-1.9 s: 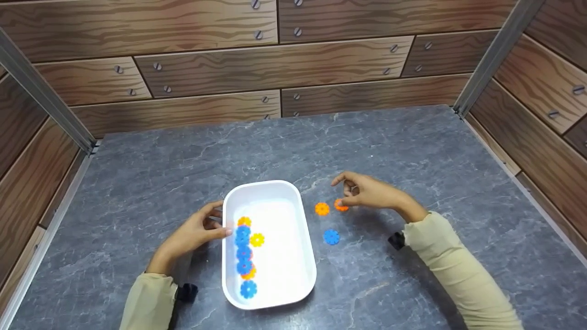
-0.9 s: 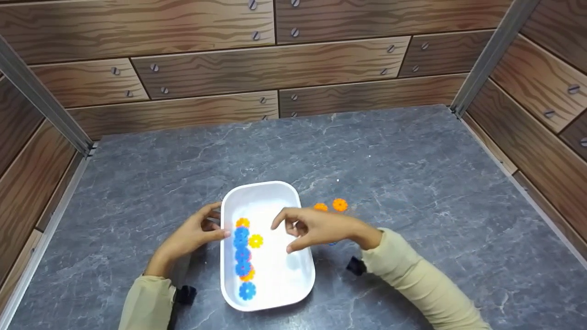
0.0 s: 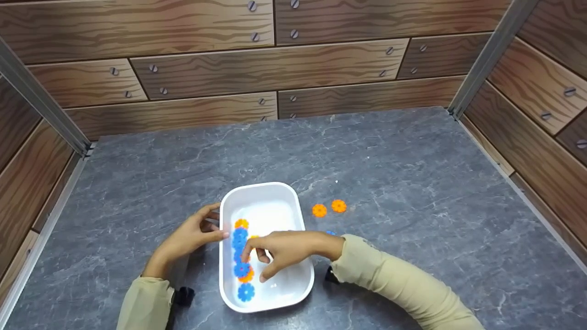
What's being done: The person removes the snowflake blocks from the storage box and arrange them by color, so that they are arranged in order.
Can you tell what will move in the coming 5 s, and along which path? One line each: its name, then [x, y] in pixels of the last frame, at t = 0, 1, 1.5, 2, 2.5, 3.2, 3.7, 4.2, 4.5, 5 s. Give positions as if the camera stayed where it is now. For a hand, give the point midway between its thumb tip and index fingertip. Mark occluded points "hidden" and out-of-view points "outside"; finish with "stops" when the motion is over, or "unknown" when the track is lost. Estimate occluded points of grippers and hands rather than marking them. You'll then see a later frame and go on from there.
blue snowflake block: [246, 292] [246, 292] [246, 292] [246, 293] [247, 294] [252, 277] [269, 248] [287, 234] [299, 229] [324, 229]
right hand: [263, 272] [258, 288] [258, 290] [258, 292] [259, 294] [263, 277] [279, 250] [297, 238] [308, 233] [332, 232]

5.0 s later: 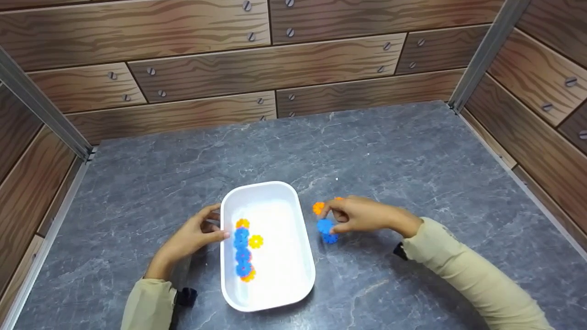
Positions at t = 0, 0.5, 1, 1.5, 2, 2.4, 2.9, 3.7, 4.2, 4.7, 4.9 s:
blue snowflake block: [325, 226] [343, 228] [351, 230] stops
right hand: [333, 229] [350, 231] [358, 233] [358, 233] [361, 229] [359, 229] [358, 227] [342, 228] [316, 235] [287, 245] [279, 247]

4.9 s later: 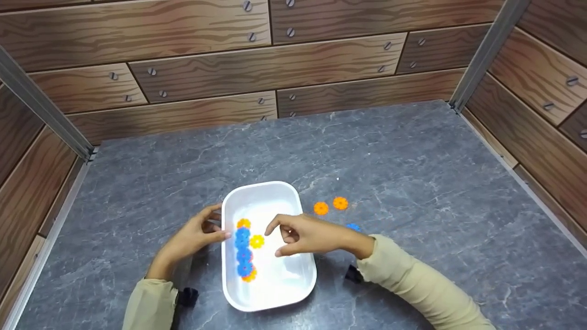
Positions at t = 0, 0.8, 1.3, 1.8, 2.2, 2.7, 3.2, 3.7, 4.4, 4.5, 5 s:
blue snowflake block: [244, 270] [244, 270] [244, 270] [244, 270] [244, 269] [246, 270] [247, 271] [253, 261] [274, 240] [279, 237] [300, 222]
right hand: [280, 247] [263, 259] [259, 267] [257, 269] [257, 271] [258, 272] [259, 273] [265, 263] [283, 244] [288, 240] [308, 227]

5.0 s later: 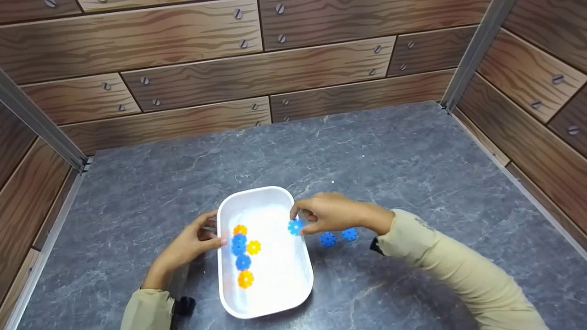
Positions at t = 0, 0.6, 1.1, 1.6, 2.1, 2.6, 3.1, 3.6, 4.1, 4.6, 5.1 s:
blue snowflake block: [296, 226] [329, 222] [351, 221] [365, 223] [369, 226] stops
right hand: [304, 231] [335, 226] [356, 224] [370, 227] [375, 230] [375, 228] [375, 222] [373, 216] [355, 218] [327, 227] [298, 236]

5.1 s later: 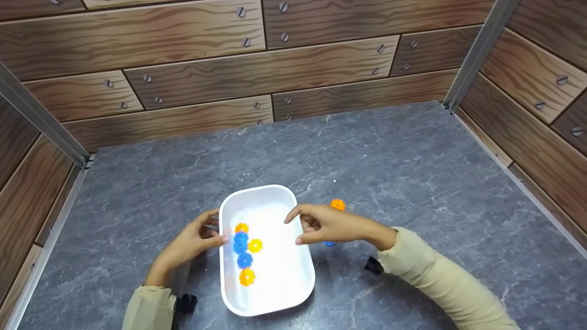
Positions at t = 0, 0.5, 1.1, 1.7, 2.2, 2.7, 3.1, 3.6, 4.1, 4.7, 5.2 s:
orange snowflake block: [247, 277] [247, 277] [247, 277] [247, 277] [247, 277] [246, 277] [248, 277] [248, 279] [249, 277] [257, 260] [274, 240]
right hand: [299, 235] [277, 246] [261, 264] [258, 272] [259, 278] [259, 279] [261, 279] [262, 280] [262, 279] [268, 262] [284, 243]

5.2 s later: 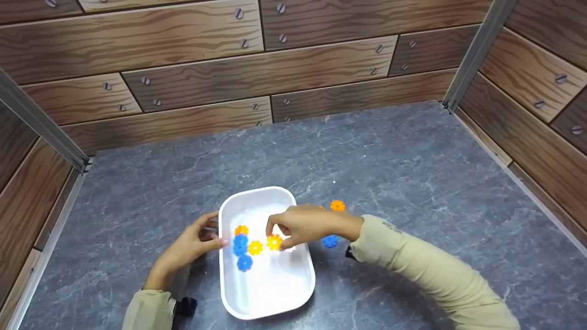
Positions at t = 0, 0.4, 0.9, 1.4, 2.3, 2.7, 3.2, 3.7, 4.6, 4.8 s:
orange snowflake block: [274, 242] [292, 225] [316, 213] [342, 207] [358, 202] [357, 201] [356, 202] [356, 202] hidden hidden
right hand: [284, 245] [301, 229] [322, 218] [349, 210] [364, 207] [363, 205] [364, 201] [364, 198] [337, 208] [328, 212]

